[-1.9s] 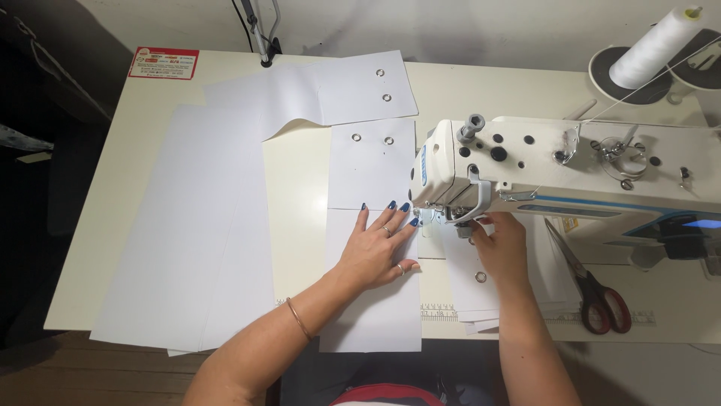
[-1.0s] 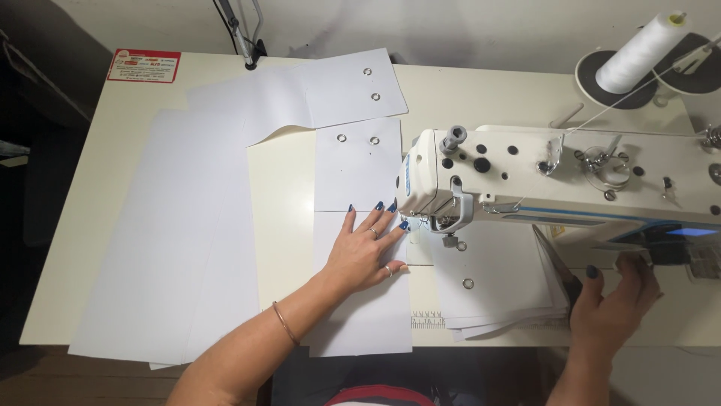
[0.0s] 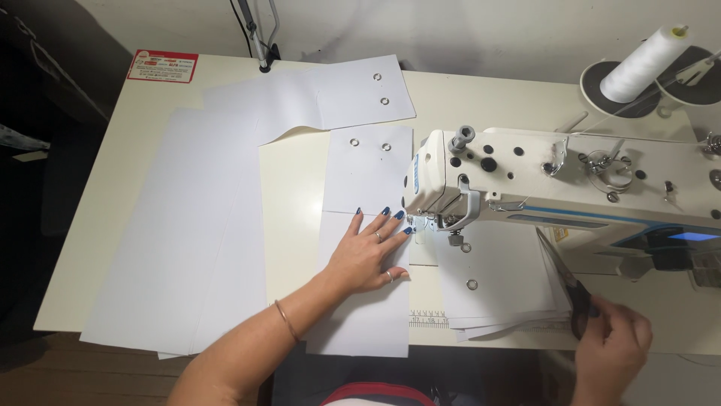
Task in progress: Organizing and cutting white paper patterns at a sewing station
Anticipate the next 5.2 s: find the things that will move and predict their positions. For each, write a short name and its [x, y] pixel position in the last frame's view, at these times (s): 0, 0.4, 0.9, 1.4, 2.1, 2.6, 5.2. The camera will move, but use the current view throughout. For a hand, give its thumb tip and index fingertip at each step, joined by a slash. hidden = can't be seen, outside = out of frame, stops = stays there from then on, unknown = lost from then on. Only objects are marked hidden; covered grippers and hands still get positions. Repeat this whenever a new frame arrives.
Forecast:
red and black scissors: [576, 291] [579, 296] [612, 339] [415, 298] [391, 266] [411, 281] hidden
white strip with sewn eyelet panel: [363, 230] [363, 215] [355, 205] [333, 220] [334, 240] [329, 275] [306, 91]
left hand: [406, 274]/[405, 234] [389, 248]/[398, 216] [388, 235]/[390, 201] [372, 244]/[362, 206] [363, 251]/[347, 215] [352, 316]/[356, 289] [238, 191]/[238, 175]
right hand: [599, 316]/[600, 297] [599, 338]/[603, 306] [622, 366]/[622, 333] [440, 311]/[428, 296] [404, 280]/[395, 257] [424, 317]/[419, 271] unknown

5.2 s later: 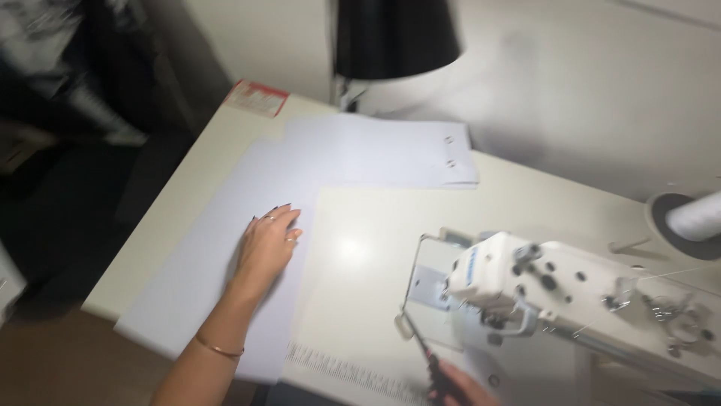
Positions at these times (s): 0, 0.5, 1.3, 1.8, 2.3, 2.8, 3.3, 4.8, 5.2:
long plain white strip: [225, 257] [223, 266] [319, 310] [264, 324] [257, 315] [381, 290] [390, 286] [393, 283] [396, 284]
long plain white strip: hidden hidden hidden hidden hidden [249, 306] [218, 262] [208, 259] [208, 259]
white square with two eyelets: [524, 370] [524, 370] [524, 370] [524, 370] [524, 370] [524, 370] [524, 370] [378, 341] [384, 341]
left hand: [296, 233]/[300, 217] [246, 284]/[251, 251] [312, 318]/[316, 328] [191, 338]/[174, 331] [189, 317]/[144, 311] [192, 300]/[203, 275] [180, 228]/[212, 219] [357, 341]/[340, 282] [366, 348]/[347, 288]

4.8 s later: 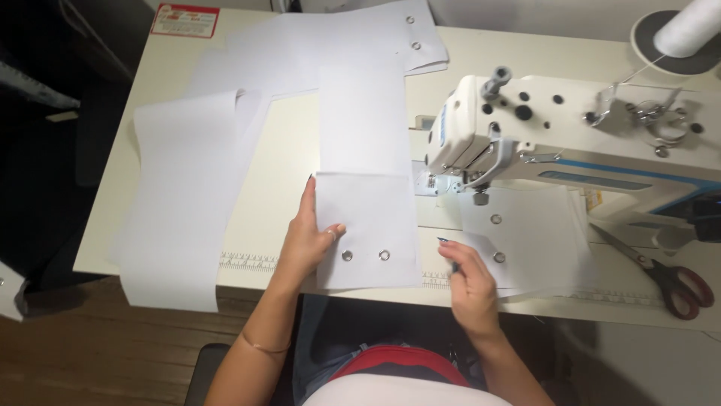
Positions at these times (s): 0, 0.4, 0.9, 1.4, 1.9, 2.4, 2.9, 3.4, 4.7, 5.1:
long plain white strip: [364, 167] [367, 167] [369, 169] [368, 172] [367, 173] [369, 173] [369, 174] [368, 172] [388, 161] [386, 161]
white square with two eyelets: [366, 230] [371, 230] [374, 232] [375, 233] [372, 235] [373, 235] [373, 235] [373, 230] [381, 224] [381, 224]
left hand: [340, 227]/[311, 179] [350, 231]/[319, 182] [346, 223]/[324, 188] [324, 213]/[313, 182] [338, 195]/[326, 186] [333, 185]/[326, 189] [332, 185]/[326, 188] [416, 198]/[422, 181] [409, 174]/[412, 139] [409, 175]/[411, 139]
right hand: [461, 277]/[439, 255] [455, 271]/[425, 263] [435, 272]/[416, 273] [436, 274]/[415, 275] [434, 277]/[415, 276] [435, 277]/[414, 275] [434, 278]/[414, 281] [428, 276]/[416, 274] [431, 276]/[419, 268] [431, 275]/[420, 269]

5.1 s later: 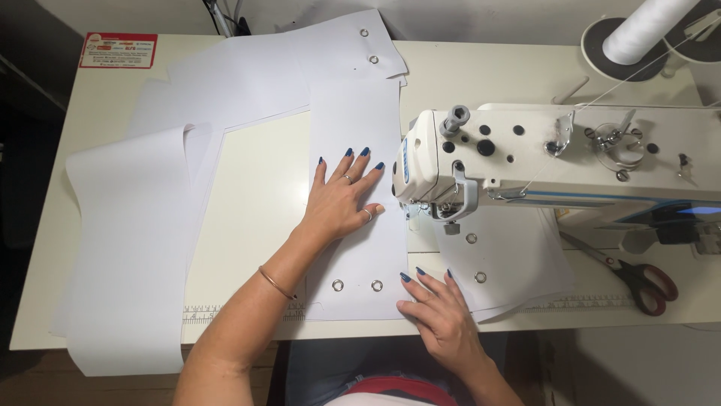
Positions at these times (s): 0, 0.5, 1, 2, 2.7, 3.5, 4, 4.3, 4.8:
long plain white strip: [356, 194] [357, 194] [357, 195] [357, 193] [358, 191] [356, 183] [356, 162] [354, 147] [354, 130]
white square with two eyelets: [357, 259] [358, 260] [359, 259] [359, 256] [360, 253] [358, 243] [357, 222] [356, 209] [354, 191]
left hand: [381, 207]/[379, 169] [406, 265]/[391, 215] [406, 268]/[392, 216] [405, 265]/[394, 215] [390, 306]/[398, 282] [396, 276]/[393, 236] [390, 255]/[389, 220] [395, 249]/[387, 205] [392, 228]/[386, 183]
right hand: [413, 312]/[401, 307] [478, 303]/[471, 285] [589, 273]/[640, 252] [440, 297]/[414, 288] [433, 292]/[418, 296] [424, 304]/[404, 293] [420, 288]/[402, 272] [413, 275]/[400, 258] [408, 260]/[398, 236]

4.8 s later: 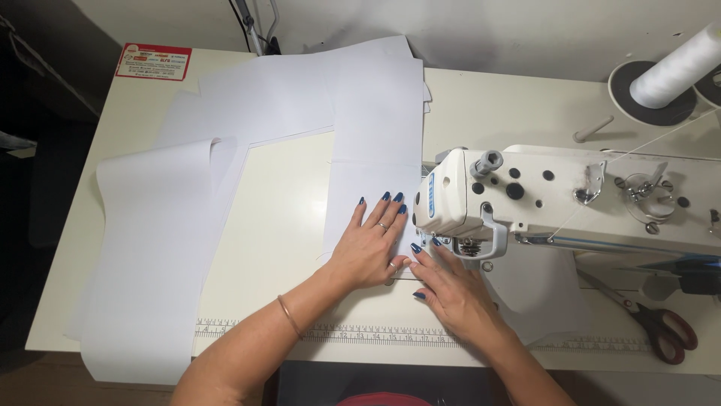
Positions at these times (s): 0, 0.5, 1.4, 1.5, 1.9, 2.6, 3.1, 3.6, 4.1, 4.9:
long plain white strip: [376, 158] [377, 146] [377, 127] [377, 126] [381, 128] [378, 131] [376, 130] [376, 130] [308, 173] [293, 279]
white square with two eyelets: [372, 218] [373, 202] [375, 179] [374, 179] [377, 180] [376, 181] [374, 181] [374, 180] [354, 226] [366, 278]
left hand: [407, 258]/[404, 212] [408, 244]/[403, 197] [412, 217]/[406, 172] [411, 215]/[406, 170] [414, 219]/[407, 173] [416, 217]/[408, 174] [414, 217]/[408, 174] [414, 218]/[409, 172] [412, 240]/[393, 198] [412, 284]/[411, 245]
right hand: [421, 292]/[413, 266] [611, 308]/[660, 288] [627, 322]/[663, 297] [633, 333]/[647, 297] [640, 330]/[679, 306] [484, 244]/[488, 254] [465, 260]/[474, 267] [460, 268]/[463, 269] [485, 279]/[477, 277] [497, 301]/[487, 297]

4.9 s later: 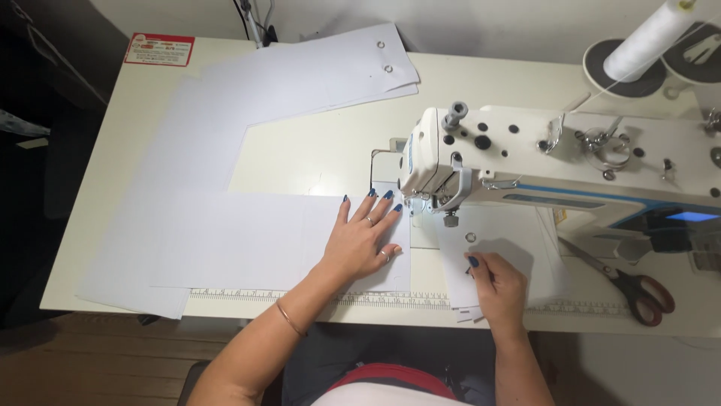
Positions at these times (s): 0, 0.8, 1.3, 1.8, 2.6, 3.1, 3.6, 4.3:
long plain white strip: [287, 241] [286, 233] [288, 216] [292, 208] [294, 174] [294, 166] [296, 153] [295, 155]
white square with two eyelets: [356, 242] [355, 235] [357, 218] [355, 211] [357, 177] [358, 168] [359, 156] [357, 156]
left hand: [399, 247]/[398, 212] [396, 240]/[397, 204] [396, 223]/[396, 189] [381, 247]/[388, 220] [384, 214]/[391, 185] [384, 204]/[391, 175] [387, 189]/[392, 165] [387, 188]/[391, 163]
right hand: [477, 259]/[468, 258] [401, 296]/[393, 271] [400, 293]/[389, 275] [398, 285]/[387, 266] [398, 252]/[390, 231] [442, 233]/[448, 233] [463, 218]/[461, 228] [455, 205]/[454, 220]

